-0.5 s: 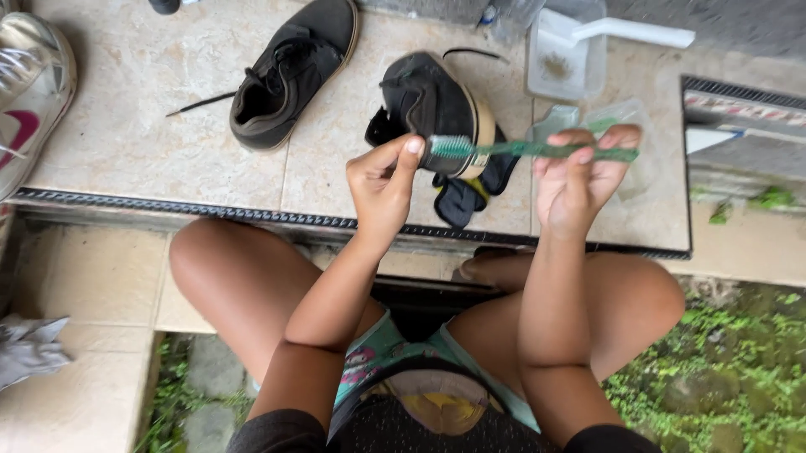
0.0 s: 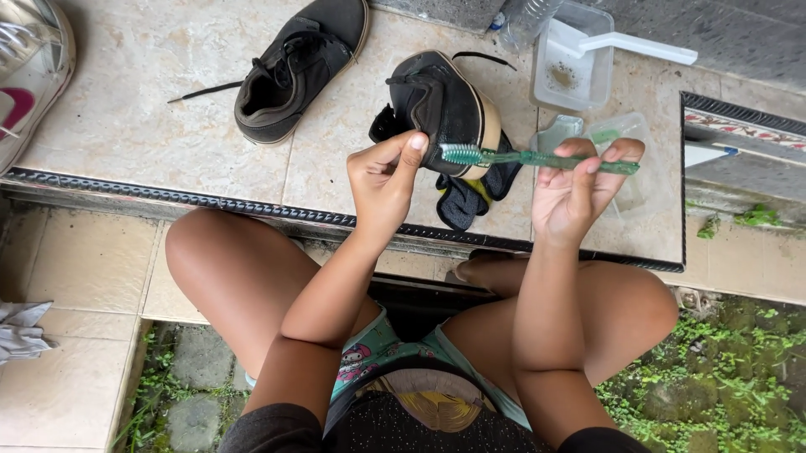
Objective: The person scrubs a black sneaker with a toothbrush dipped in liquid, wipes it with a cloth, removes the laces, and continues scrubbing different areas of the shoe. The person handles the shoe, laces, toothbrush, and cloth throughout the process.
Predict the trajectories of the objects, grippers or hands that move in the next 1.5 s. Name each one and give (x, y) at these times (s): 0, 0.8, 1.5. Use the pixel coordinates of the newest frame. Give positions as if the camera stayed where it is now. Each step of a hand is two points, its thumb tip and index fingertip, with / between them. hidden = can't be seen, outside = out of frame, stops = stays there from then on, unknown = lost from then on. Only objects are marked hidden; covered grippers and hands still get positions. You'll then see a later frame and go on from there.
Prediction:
black sneaker: (441, 113) (444, 119) (444, 138)
green toothbrush: (539, 160) (555, 176) (553, 182)
left hand: (420, 140)/(431, 138) (438, 145)/(450, 153) (465, 164)/(459, 190)
right hand: (604, 161)/(616, 159) (603, 175)/(625, 173) (614, 168)/(631, 166)

